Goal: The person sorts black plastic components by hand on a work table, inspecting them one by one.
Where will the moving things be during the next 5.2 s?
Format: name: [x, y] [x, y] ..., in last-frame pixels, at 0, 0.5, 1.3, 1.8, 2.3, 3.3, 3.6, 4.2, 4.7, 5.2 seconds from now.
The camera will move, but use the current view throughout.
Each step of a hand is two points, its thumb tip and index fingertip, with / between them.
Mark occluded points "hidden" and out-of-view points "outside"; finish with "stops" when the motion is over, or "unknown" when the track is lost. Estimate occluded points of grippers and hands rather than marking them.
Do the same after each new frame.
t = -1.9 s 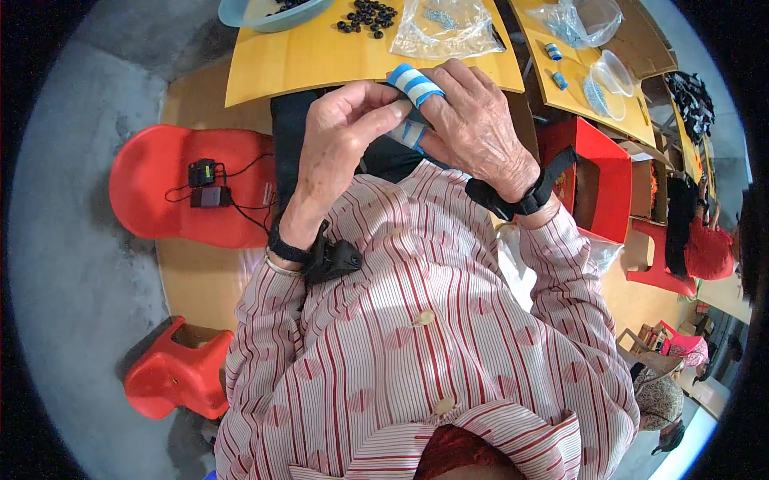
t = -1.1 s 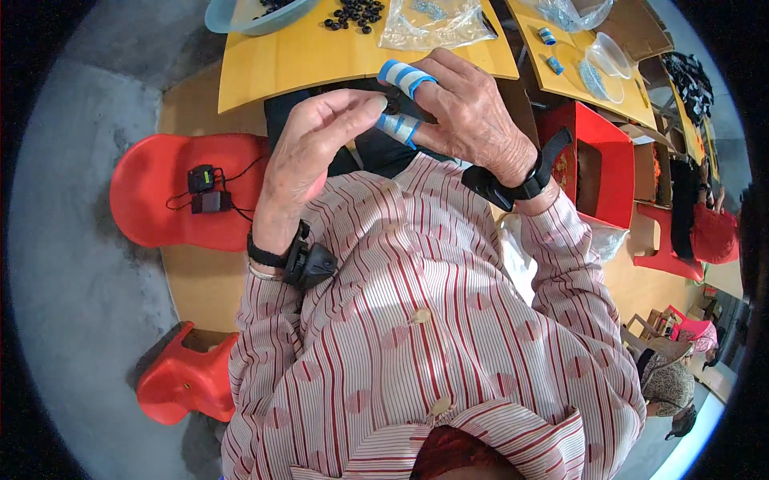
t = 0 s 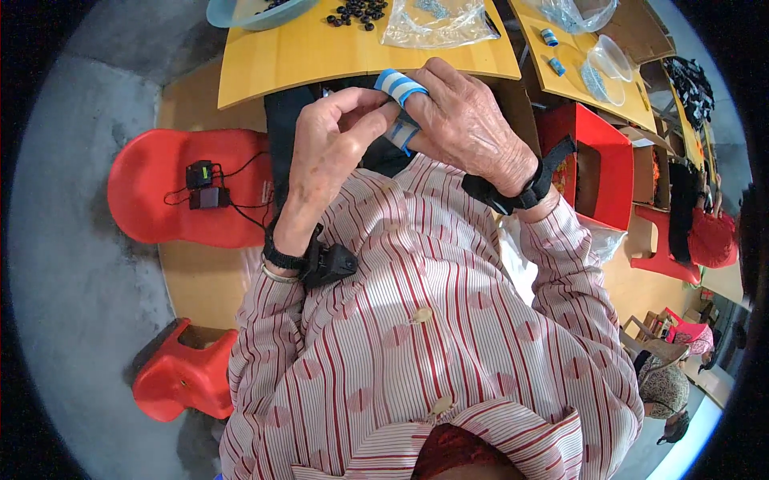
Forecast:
left hand: [391, 112]/[391, 106] [392, 109]/[398, 106] [400, 116]/[398, 110] [400, 126]/[396, 119] [399, 127]/[395, 122] [418, 189]/[408, 87] [420, 190]/[408, 91] [414, 191]/[400, 98] [338, 148]/[349, 112] [335, 136]/[341, 113]
right hand: [412, 131]/[407, 96] [419, 132]/[410, 92] [423, 136]/[414, 98] [415, 141]/[412, 106] [404, 144]/[402, 105] [390, 151]/[400, 110] [391, 152]/[403, 116] [388, 157]/[406, 125] [512, 124]/[521, 116] [538, 135]/[541, 127]

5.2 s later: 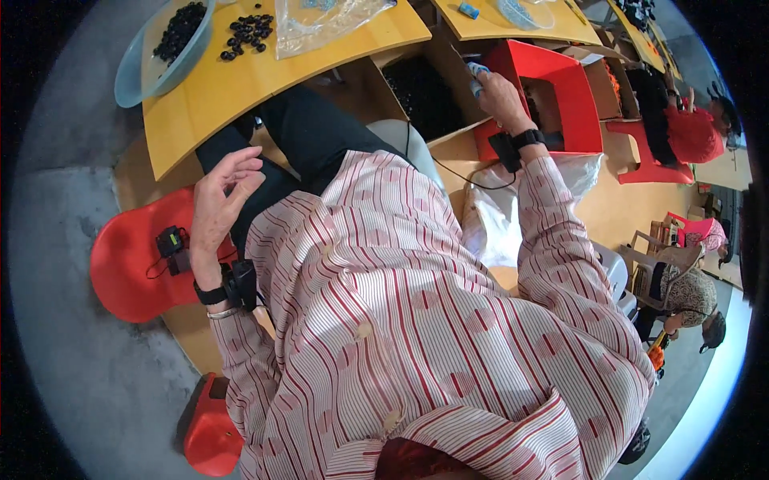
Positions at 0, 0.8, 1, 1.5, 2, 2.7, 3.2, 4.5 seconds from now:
black plastic ring component: [261, 47] [261, 47] [261, 47] [269, 48] [255, 66] [256, 70] stops
left hand: [259, 176]/[259, 151] [247, 80]/[243, 84] [250, 64]/[242, 65] [279, 55]/[275, 47] [272, 71]/[262, 67] [268, 80]/[259, 74] stops
right hand: [478, 90]/[479, 81] [356, 125]/[349, 117] [352, 129]/[344, 121] [356, 140]/[348, 132] [336, 99]/[319, 88] [342, 35]/[332, 20] [309, 36]/[297, 18] [264, 56]/[243, 42]

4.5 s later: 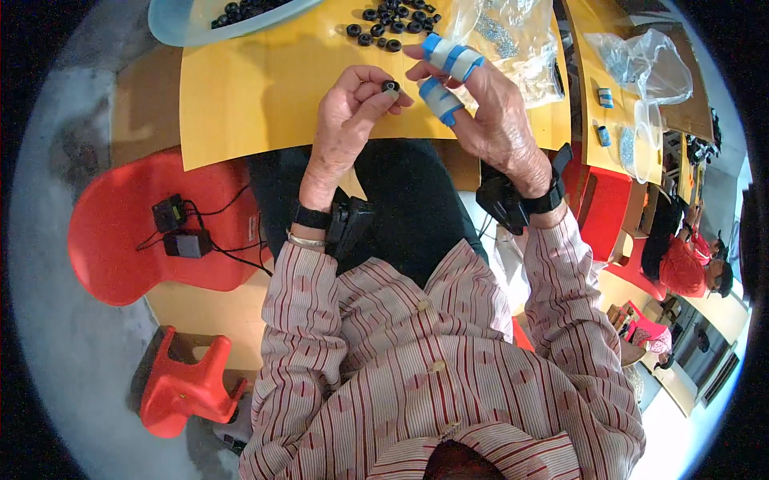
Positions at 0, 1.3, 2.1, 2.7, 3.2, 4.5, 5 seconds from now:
black plastic ring component: [390, 86] [378, 81] [371, 97] [386, 162] [418, 183] [434, 193] [433, 196]
small black plastic insert: [381, 43] hidden hidden [409, 181] [457, 178] [450, 192] [450, 183]
tiny metal spring: [390, 85] [378, 82] hidden hidden [410, 157] hidden hidden
left hand: [388, 93]/[388, 80] [385, 87]/[374, 75] [377, 101]/[365, 87] [385, 147]/[372, 126] [419, 175]/[407, 147] [437, 191]/[428, 169] [436, 194]/[430, 168]
right hand: [428, 85]/[416, 49] [392, 51]/[382, 17] [409, 122]/[385, 71] [417, 183]/[436, 145] [461, 176]/[485, 128] [459, 180]/[445, 136] [465, 170]/[449, 134]

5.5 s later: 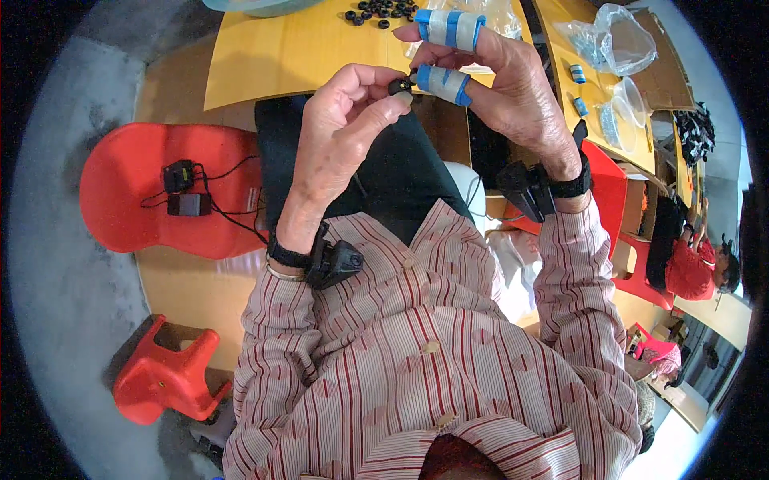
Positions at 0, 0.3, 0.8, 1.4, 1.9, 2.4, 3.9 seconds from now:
black plastic ring component: [399, 88] [401, 87] [396, 86] [387, 88] [385, 74] hidden [403, 113]
small black plastic insert: [412, 78] [412, 80] [407, 80] [394, 84] [387, 70] hidden hidden
left hand: [401, 101]/[400, 82] [404, 100]/[403, 84] [402, 98]/[396, 81] [397, 96]/[387, 84] [383, 88]/[386, 80] [397, 92]/[402, 84] [409, 142]/[372, 59]
right hand: [431, 75]/[405, 31] [433, 78]/[403, 36] [430, 77]/[397, 39] [413, 83]/[388, 40] [411, 100]/[401, 36] [422, 112]/[425, 82] [407, 134]/[413, 93]

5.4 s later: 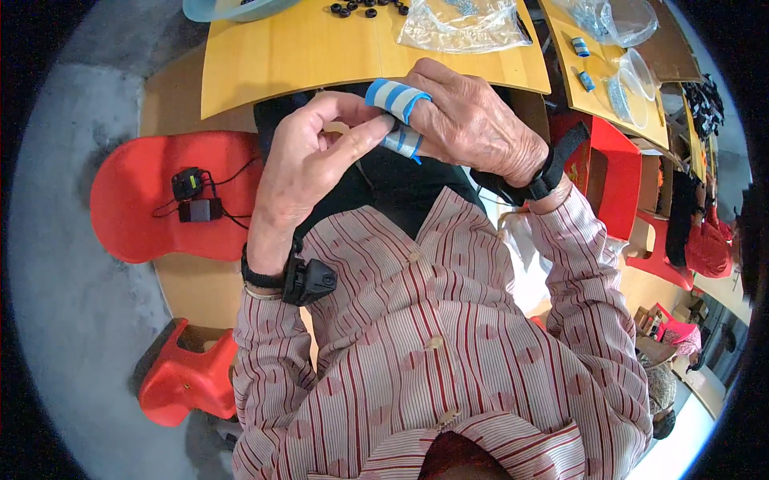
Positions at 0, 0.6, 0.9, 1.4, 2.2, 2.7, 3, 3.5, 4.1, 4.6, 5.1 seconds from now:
black plastic ring component: hidden hidden hidden hidden [396, 127] [397, 131] [428, 114] hidden hidden hidden hidden
left hand: [381, 127]/[377, 115] [386, 113]/[385, 109] [388, 116]/[388, 113] [391, 116]/[390, 113] [403, 173]/[409, 81] [403, 169]/[416, 90] [390, 151]/[376, 62] [318, 169]/[321, 139] [311, 184]/[309, 161] [304, 188]/[300, 187] [310, 191]/[302, 189]
right hand: [401, 134]/[405, 105] [398, 129]/[405, 101] [397, 132]/[407, 103] [400, 132]/[408, 103] [393, 151]/[409, 116] [394, 150]/[417, 122] [417, 132]/[427, 99] [549, 110]/[556, 105] [525, 133]/[523, 120] [412, 157]/[412, 137] [430, 165]/[427, 152]

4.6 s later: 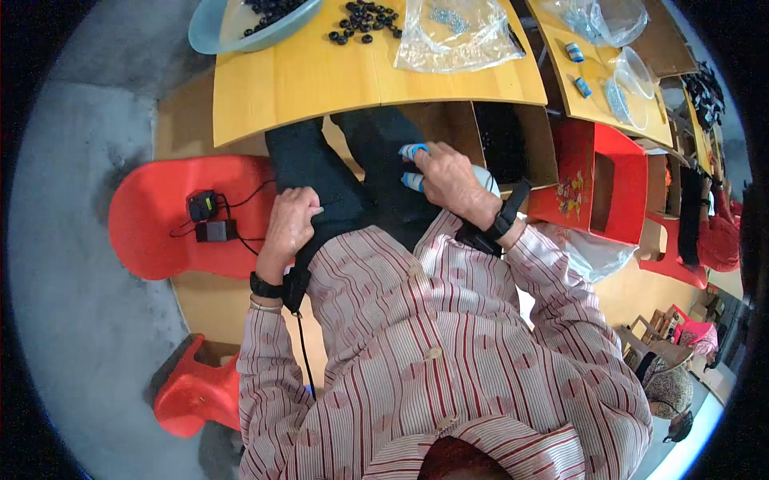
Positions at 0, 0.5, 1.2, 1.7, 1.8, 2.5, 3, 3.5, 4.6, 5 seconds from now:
left hand: [315, 209]/[311, 209] [320, 212]/[312, 211] [345, 165]/[339, 161] [354, 167]/[348, 164] [363, 166]/[356, 163] [371, 170]/[363, 166] [379, 168]/[372, 164] [381, 167]/[375, 162] [386, 166]/[380, 164] [397, 98]/[393, 96]
right hand: [415, 176]/[414, 157] [432, 183]/[429, 171] [481, 138]/[482, 127] [495, 97]/[496, 92] [490, 102]/[491, 95] [479, 94]/[477, 82] [595, 123]/[579, 101] [662, 151]/[625, 145] [497, 151]/[502, 134] [508, 155]/[505, 143]

